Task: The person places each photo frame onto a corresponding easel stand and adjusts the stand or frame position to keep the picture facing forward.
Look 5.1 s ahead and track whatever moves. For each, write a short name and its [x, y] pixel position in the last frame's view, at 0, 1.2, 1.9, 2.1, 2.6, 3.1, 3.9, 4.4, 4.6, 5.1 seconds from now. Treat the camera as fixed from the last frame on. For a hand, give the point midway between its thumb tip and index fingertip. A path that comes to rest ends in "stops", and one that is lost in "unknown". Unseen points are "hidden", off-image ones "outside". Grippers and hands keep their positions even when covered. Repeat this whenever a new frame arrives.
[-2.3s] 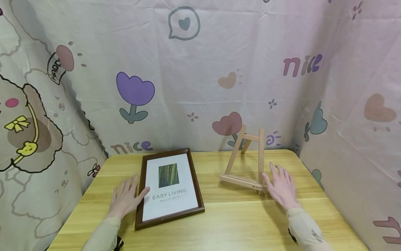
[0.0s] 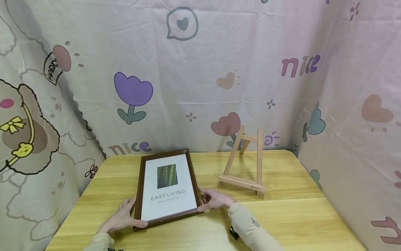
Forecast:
brown wooden photo frame: [167, 188] [168, 179] [169, 174] [169, 173] [171, 167] [173, 162] [186, 154] [196, 150] [201, 148] [212, 145]
left hand: [134, 211] [136, 206] [137, 203] [137, 203] [139, 197] [142, 193] [157, 185] [167, 179] [171, 178] [181, 176]
right hand: [194, 201] [195, 197] [196, 194] [197, 194] [199, 192] [201, 187] [214, 182] [225, 180] [229, 179] [239, 178]

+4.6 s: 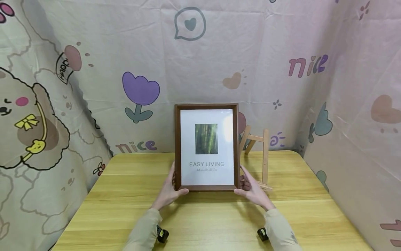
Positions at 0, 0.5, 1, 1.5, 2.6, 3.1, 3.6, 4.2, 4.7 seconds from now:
brown wooden photo frame: [207, 148] [218, 144] [228, 142] [237, 140] [251, 141] [254, 142] stops
left hand: [177, 176] [187, 174] [197, 168] [205, 165] [217, 164] stops
right hand: [234, 179] [244, 178] [253, 176] [261, 174] [274, 175] [275, 176] [276, 176] [270, 178] [271, 178]

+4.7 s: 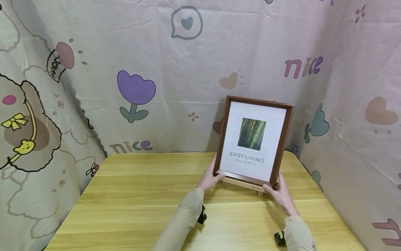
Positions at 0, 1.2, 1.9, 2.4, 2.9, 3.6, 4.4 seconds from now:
brown wooden photo frame: [251, 143] [242, 142] [235, 142] [228, 142] [219, 141] [211, 141] [206, 140]
small light wooden easel: [244, 185] [237, 184] [231, 185] [224, 185] [218, 185] [210, 185] [207, 183]
left hand: [217, 165] [209, 166] [202, 167] [196, 169] [189, 171] [181, 172] [178, 172]
right hand: [267, 178] [260, 177] [253, 176] [247, 174] [240, 174] [233, 172] [228, 170]

